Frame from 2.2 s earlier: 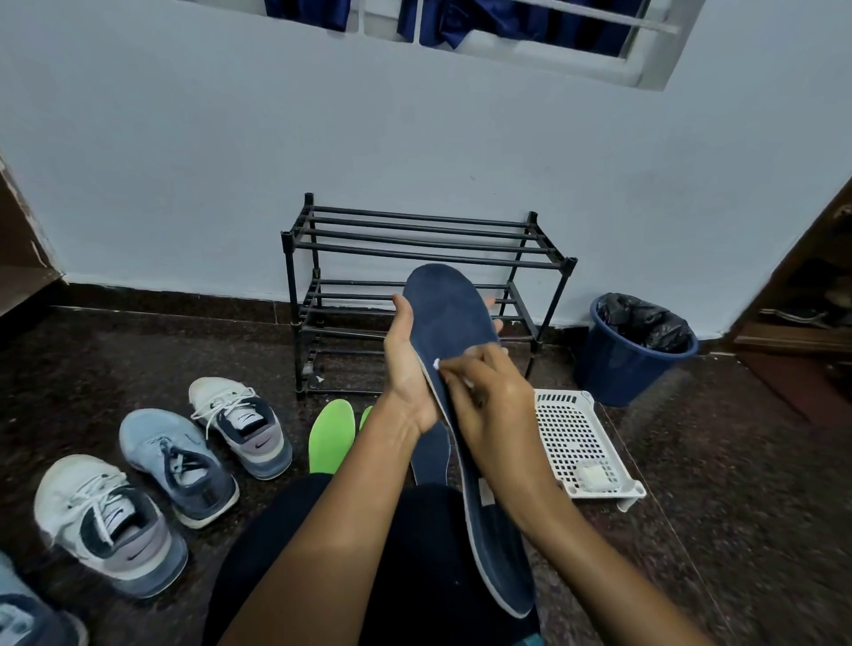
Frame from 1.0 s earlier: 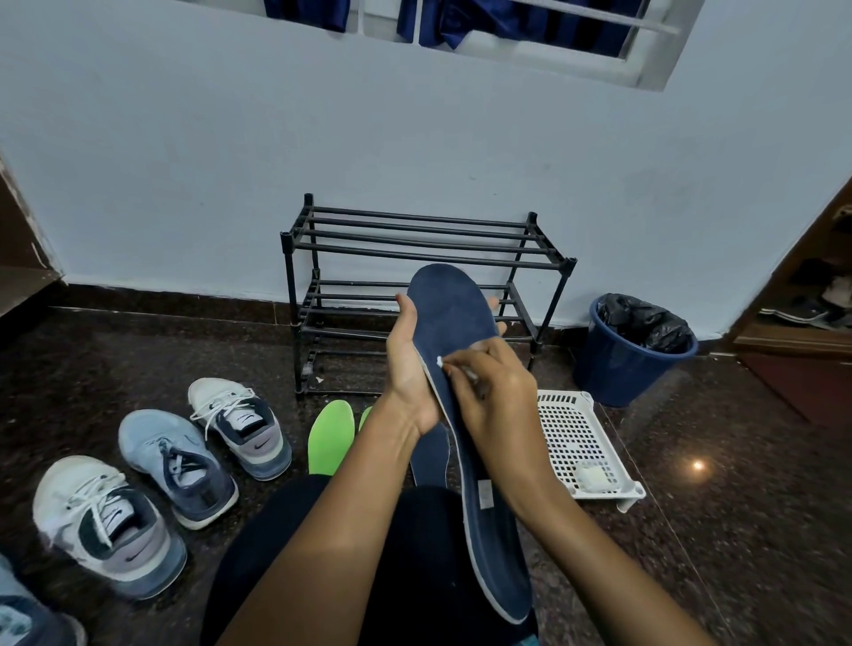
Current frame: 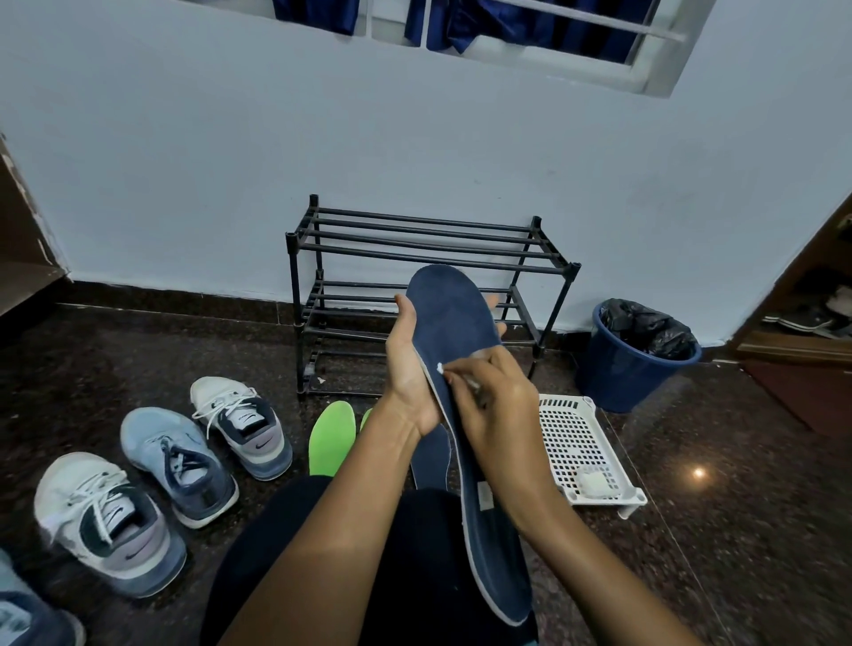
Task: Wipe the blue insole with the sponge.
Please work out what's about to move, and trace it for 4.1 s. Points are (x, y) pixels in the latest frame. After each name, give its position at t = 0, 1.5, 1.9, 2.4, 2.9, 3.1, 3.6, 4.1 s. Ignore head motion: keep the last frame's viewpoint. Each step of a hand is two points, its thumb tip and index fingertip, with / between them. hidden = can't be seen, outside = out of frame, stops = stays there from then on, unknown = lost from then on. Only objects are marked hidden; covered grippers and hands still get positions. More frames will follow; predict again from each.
navy blue insole: (469, 424) (462, 419) (464, 420) (464, 419) (474, 387) (464, 386) (460, 388) (458, 389)
small white sponge: (446, 370) (454, 359) (455, 362) (455, 372) (485, 329) (476, 338) (459, 345) (444, 354)
left hand: (402, 291)/(482, 310) (396, 292)/(483, 300) (397, 294)/(486, 304) (400, 290)/(491, 301) (473, 309)/(521, 339) (417, 300)/(492, 317) (404, 294)/(484, 300) (399, 300)/(491, 315)
right hand: (453, 373)/(442, 369) (459, 362)/(449, 358) (461, 366)/(450, 362) (460, 373)/(450, 369) (488, 327)/(481, 320) (465, 343)/(464, 316) (461, 352)/(449, 339) (448, 357)/(435, 353)

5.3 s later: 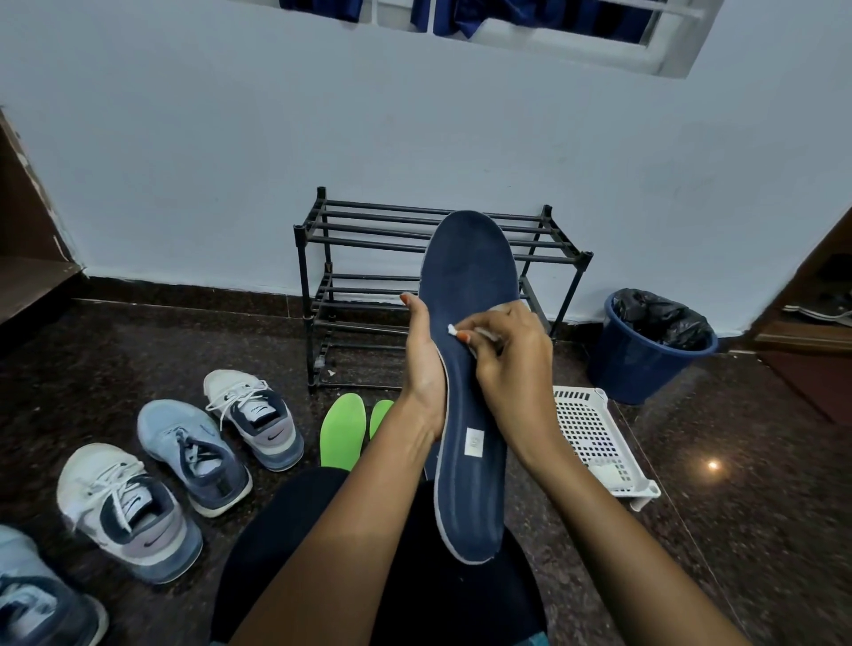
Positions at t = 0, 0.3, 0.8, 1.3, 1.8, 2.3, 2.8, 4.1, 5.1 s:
small white sponge: (462, 332) (450, 355) (451, 363) (445, 366) (447, 363) (455, 355) (472, 333) (480, 321) (497, 302)
left hand: (412, 290)/(500, 304) (408, 287)/(505, 307) (401, 290)/(487, 305) (398, 292)/(492, 306) (395, 288)/(482, 298) (392, 288)/(475, 300) (408, 295)/(492, 310) (442, 297)/(498, 319) (445, 297)/(501, 315)
right hand: (464, 334)/(454, 329) (451, 357)/(440, 353) (459, 363)/(443, 361) (457, 368)/(439, 364) (457, 365)/(442, 362) (462, 359)/(448, 354) (480, 337)/(466, 332) (480, 316)/(473, 314) (495, 296)/(489, 295)

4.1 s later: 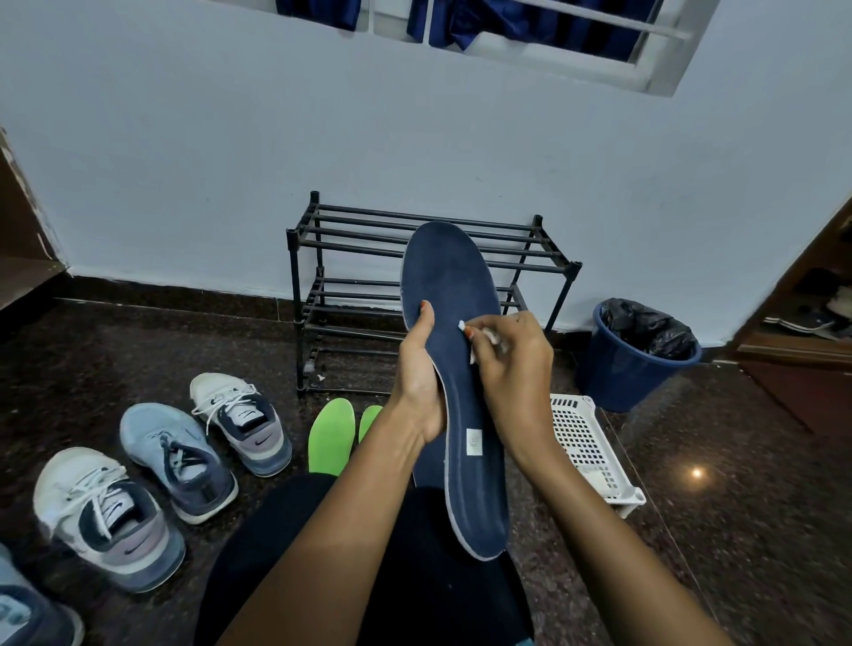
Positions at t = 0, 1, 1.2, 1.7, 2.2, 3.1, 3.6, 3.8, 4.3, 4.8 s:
small white sponge: (471, 329) (489, 310) (482, 313) (480, 311) (480, 309) (475, 332) (471, 344) (470, 343) (447, 369) (439, 375)
left hand: (434, 304)/(490, 327) (437, 305)/(492, 323) (435, 303)/(490, 322) (435, 303)/(488, 322) (434, 303)/(489, 322) (429, 302)/(489, 326) (426, 302)/(489, 324) (422, 300)/(483, 321) (407, 296)/(478, 308) (408, 295)/(471, 311)
right hand: (471, 324)/(465, 322) (487, 305)/(481, 303) (480, 312)/(472, 307) (478, 309)/(470, 305) (479, 306)/(471, 301) (475, 332)/(469, 323) (472, 343)/(463, 336) (471, 344)/(462, 337) (446, 371)/(436, 366) (439, 380)/(427, 372)

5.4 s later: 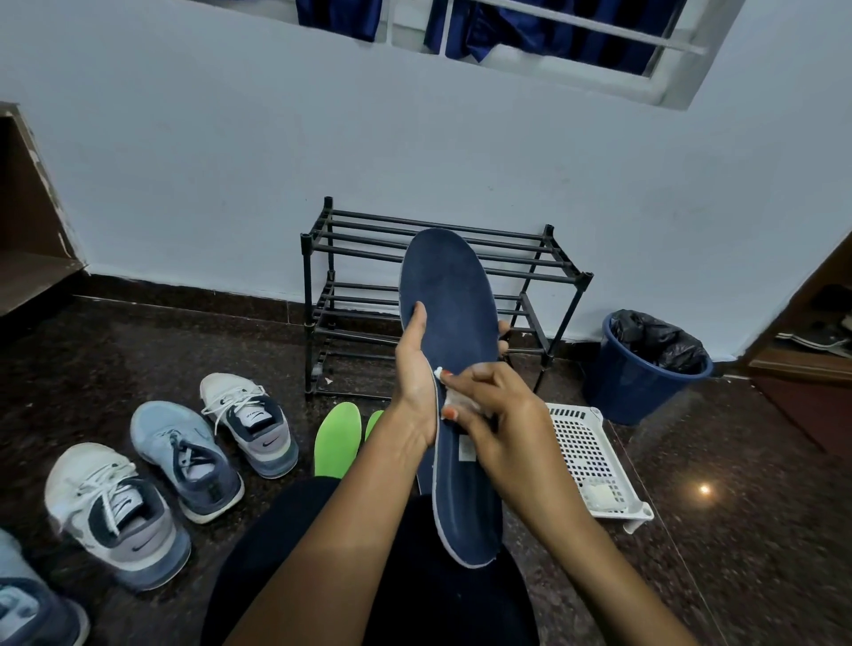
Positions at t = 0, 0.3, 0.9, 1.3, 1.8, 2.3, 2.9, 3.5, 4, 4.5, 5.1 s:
navy blue insole: (462, 388) (466, 393) (466, 394) (467, 395) (472, 396) (468, 391) (468, 391) (468, 390) (473, 390) (463, 390) (466, 349)
small white sponge: (453, 390) (459, 368) (456, 371) (470, 361) (480, 353) (465, 375) (480, 360) (493, 347) (490, 357) (475, 395) (471, 367)
left hand: (428, 301)/(493, 321) (439, 305)/(515, 331) (435, 308)/(504, 338) (436, 310)/(497, 332) (442, 312)/(506, 339) (432, 304)/(496, 327) (431, 307)/(494, 326) (435, 309)/(494, 330) (434, 310)/(495, 331) (423, 302)/(472, 320) (437, 306)/(516, 341)
right hand: (445, 408)/(435, 370) (459, 373)/(448, 360) (460, 373)/(450, 368) (469, 364)/(462, 360) (480, 356)/(472, 350) (465, 376)/(456, 370) (477, 361)/(471, 354) (490, 348)/(484, 340) (485, 358)/(479, 351) (464, 395)/(459, 387) (461, 371)/(454, 357)

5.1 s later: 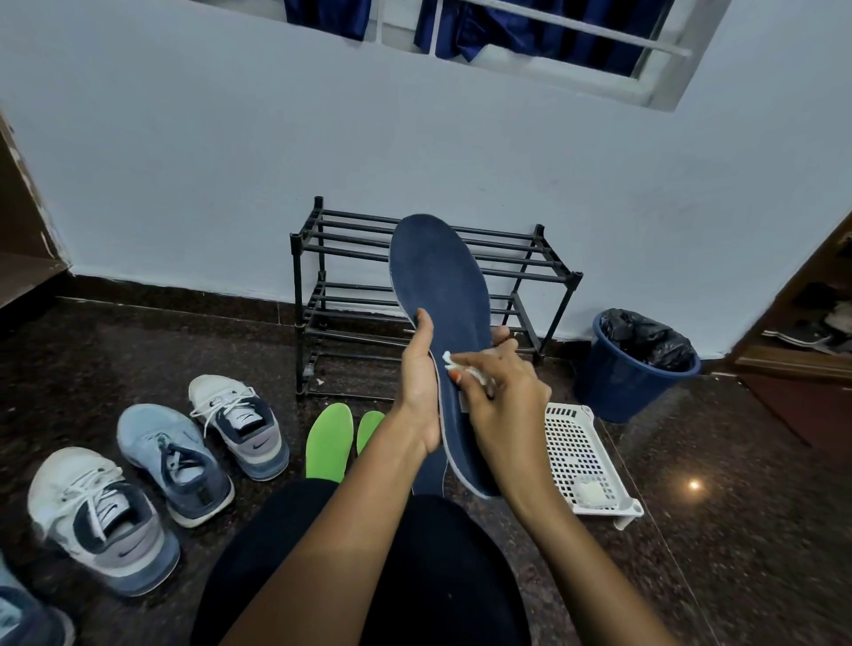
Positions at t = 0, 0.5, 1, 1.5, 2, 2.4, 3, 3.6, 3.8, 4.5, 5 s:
navy blue insole: (455, 349) (453, 348) (458, 351) (461, 346) (457, 344) (462, 349) (458, 348) (464, 356) (462, 353) (469, 357) (470, 359)
small white sponge: (461, 366) (450, 376) (452, 381) (451, 379) (447, 380) (470, 356) (474, 346) (490, 329) (475, 351) (494, 325) (490, 322)
left hand: (426, 306)/(506, 340) (416, 309)/(500, 337) (422, 309)/(503, 343) (427, 312)/(504, 344) (422, 309)/(504, 344) (429, 317)/(502, 341) (431, 316)/(497, 344) (466, 329)/(498, 349) (458, 324)/(494, 343) (469, 329)/(499, 341) (469, 330)/(498, 337)
right hand: (451, 371)/(443, 357) (453, 381)/(442, 374) (457, 385)/(447, 380) (457, 383)/(443, 376) (451, 383)/(439, 377) (475, 360)/(465, 352) (477, 348)/(471, 341) (487, 324)/(483, 318) (474, 347)/(470, 340) (494, 319)/(488, 314) (488, 315)/(484, 312)

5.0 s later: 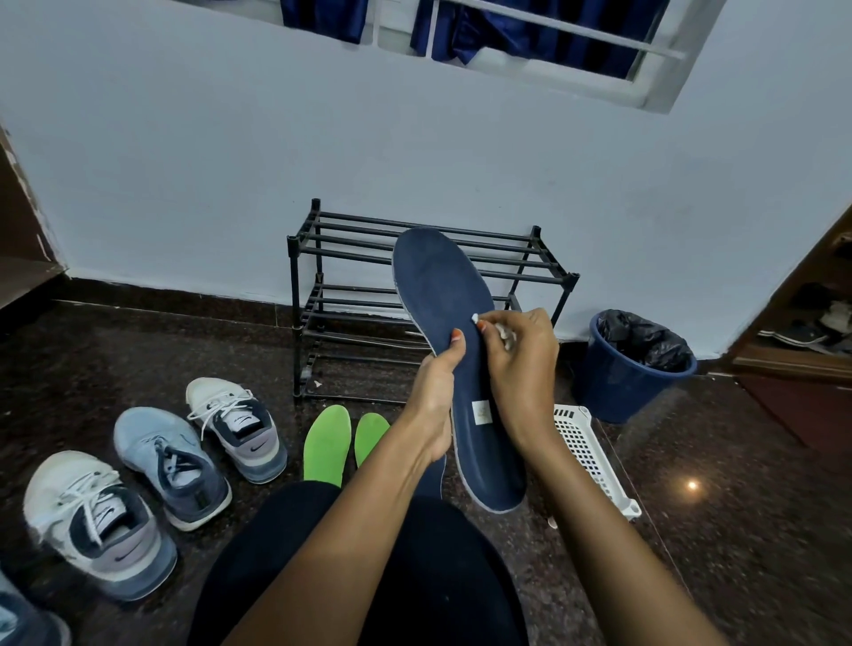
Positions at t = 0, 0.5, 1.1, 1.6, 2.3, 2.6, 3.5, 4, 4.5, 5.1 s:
navy blue insole: (466, 361) (464, 359) (451, 345) (446, 337) (448, 343) (441, 340) (447, 347) (453, 348) stops
small white sponge: (486, 324) (484, 322) (453, 373) (451, 388) (460, 378) (453, 393) (475, 351) (478, 346) stops
left hand: (465, 331)/(494, 338) (465, 330)/(496, 339) (441, 319)/(500, 340) (438, 311)/(486, 342) (437, 313)/(483, 342) (434, 312)/(484, 343) (436, 323)/(491, 338) (450, 327)/(492, 345) stops
right hand: (484, 317)/(480, 313) (483, 318)/(475, 313) (451, 371)/(444, 364) (449, 385)/(441, 380) (461, 380)/(452, 371) (455, 392)/(448, 384) (475, 352)/(468, 344) (478, 343)/(470, 337) (473, 339)/(467, 334) (469, 336)/(463, 331)

